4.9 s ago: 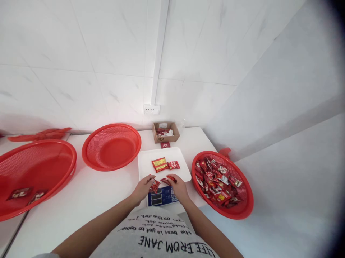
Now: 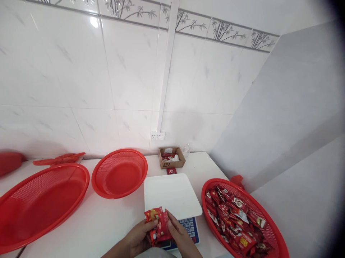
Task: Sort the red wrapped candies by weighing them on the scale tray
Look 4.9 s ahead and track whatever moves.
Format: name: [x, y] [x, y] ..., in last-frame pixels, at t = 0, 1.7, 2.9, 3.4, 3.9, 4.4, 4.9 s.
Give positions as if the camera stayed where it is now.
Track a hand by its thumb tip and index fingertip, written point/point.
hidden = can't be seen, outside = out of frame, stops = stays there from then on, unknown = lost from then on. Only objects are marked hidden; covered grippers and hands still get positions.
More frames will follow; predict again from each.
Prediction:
yellow and red candy packet: [154, 216] [124, 172] stops
small bunch of red candy packets: [154, 234] hidden [112, 179] stops
large red packet with gold print: hidden hidden hidden hidden hidden [213, 216] [171, 199]
left hand: [159, 219]/[161, 219] [114, 163]/[114, 160] [158, 201]/[160, 199] [178, 218]/[178, 219] [188, 228]/[187, 228] [202, 226]/[199, 226] [181, 204]/[180, 207]

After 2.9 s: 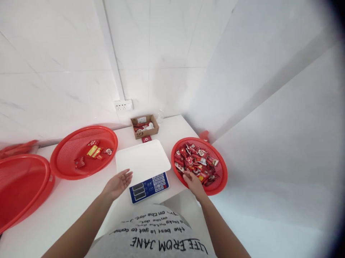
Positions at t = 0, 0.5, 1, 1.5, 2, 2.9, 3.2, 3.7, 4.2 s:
large red packet with gold print: hidden hidden hidden [180, 168] [145, 165] stops
left hand: [127, 172]/[129, 169] [146, 181]/[146, 180] [155, 185]/[155, 185] [165, 181]/[164, 181] [148, 169]/[149, 171] [144, 175]/[145, 176] [144, 175]/[145, 176] [144, 176]/[144, 176] [154, 173]/[155, 171]
right hand: [184, 175]/[183, 172] [180, 172]/[179, 164] [188, 169]/[185, 170] [187, 171]/[186, 172] [184, 167]/[181, 165] [179, 172]/[184, 164] [181, 173]/[182, 166] [192, 163]/[194, 161] [161, 168]/[164, 165]

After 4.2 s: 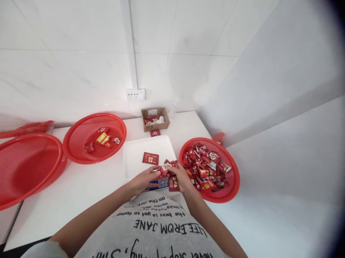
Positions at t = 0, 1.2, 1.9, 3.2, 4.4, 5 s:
red candy packet with white emblem: [164, 169] [136, 164] [133, 168] [141, 156] stops
dark red candy packet: hidden hidden [160, 167] [157, 154] stops
dark red candy packet with picture: [174, 184] [166, 189] [169, 178] [167, 195] [134, 179] [130, 182]
left hand: [161, 171]/[162, 169] [140, 164]/[139, 166] [136, 165]/[136, 166] [144, 175]/[145, 177] [137, 179]/[136, 180] [133, 182]/[133, 182]
right hand: [168, 167]/[171, 164] [157, 173]/[160, 174] [163, 159]/[164, 160] [160, 171]/[163, 169] [145, 173]/[145, 163] [139, 168]/[139, 156]

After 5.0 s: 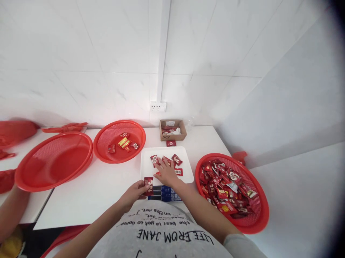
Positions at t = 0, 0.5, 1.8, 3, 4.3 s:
large red packet with gold print: [166, 162] hidden [170, 172] stops
red candy packet with white label: [178, 172] [178, 172] [188, 174] [181, 167] [181, 167]
dark red candy packet with picture: [148, 186] [150, 187] [166, 192] [174, 204] [153, 188]
left hand: [151, 185]/[150, 187] [153, 188]/[151, 188] [171, 193]/[168, 191] [176, 201]/[171, 201] [153, 186]/[152, 187]
right hand: [156, 175]/[156, 163] [166, 170]/[168, 160] [182, 177]/[180, 170] [174, 197]/[175, 205] [170, 183]/[167, 178]

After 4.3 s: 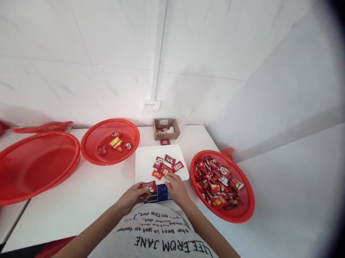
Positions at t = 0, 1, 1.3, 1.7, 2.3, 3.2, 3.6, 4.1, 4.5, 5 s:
red plastic basket: [35, 166] [35, 166] [35, 166] [35, 166] [35, 166] [56, 149] [101, 145] [111, 139] stops
red candy packet with white emblem: [158, 163] [158, 163] [158, 163] [158, 163] [158, 163] [158, 163] [158, 163] [158, 163] [155, 165] [151, 169]
left hand: [150, 186]/[149, 188] [150, 181]/[149, 183] [153, 182]/[151, 184] [159, 192]/[158, 193] [113, 161]/[113, 157] [56, 180]/[64, 170] [76, 163]/[80, 153] [121, 160]/[124, 154] [152, 168]/[161, 160] [153, 165]/[153, 161]
right hand: [166, 182]/[163, 177] [169, 173]/[167, 166] [172, 174]/[172, 165] [157, 193]/[155, 196] [205, 184]/[206, 181] [200, 190]/[199, 186] [201, 190]/[200, 187] [199, 188]/[198, 183] [171, 179]/[170, 169] [169, 174]/[165, 168]

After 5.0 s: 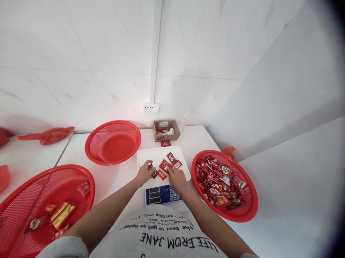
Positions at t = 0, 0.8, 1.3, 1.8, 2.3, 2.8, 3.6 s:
large red packet with gold print: [166, 167] [146, 180] [149, 181] [146, 181] [145, 182] [151, 178] [144, 179]
red candy packet with white emblem: [153, 171] [147, 188] [151, 190] [147, 191] [147, 191] hidden hidden
small orange candy packet: [162, 174] [160, 175] [157, 176] [151, 183] [151, 184] [153, 177] hidden
dark red candy packet: [171, 158] [171, 158] [171, 158] [170, 157] [170, 163] [160, 165] [147, 175]
red candy packet with white label: [177, 165] [177, 165] [177, 165] [172, 169] [169, 173] [156, 184] [145, 184]
left hand: [155, 167]/[154, 163] [150, 174]/[151, 175] [152, 173]/[155, 177] [151, 177]/[152, 178] [151, 177]/[152, 179] [157, 176]/[159, 174] [145, 170]/[148, 170]
right hand: [170, 175]/[167, 169] [162, 176]/[161, 171] [158, 179]/[156, 173] [170, 162]/[173, 154] [168, 162]/[167, 161] [160, 167]/[159, 164] [159, 180]/[158, 169]

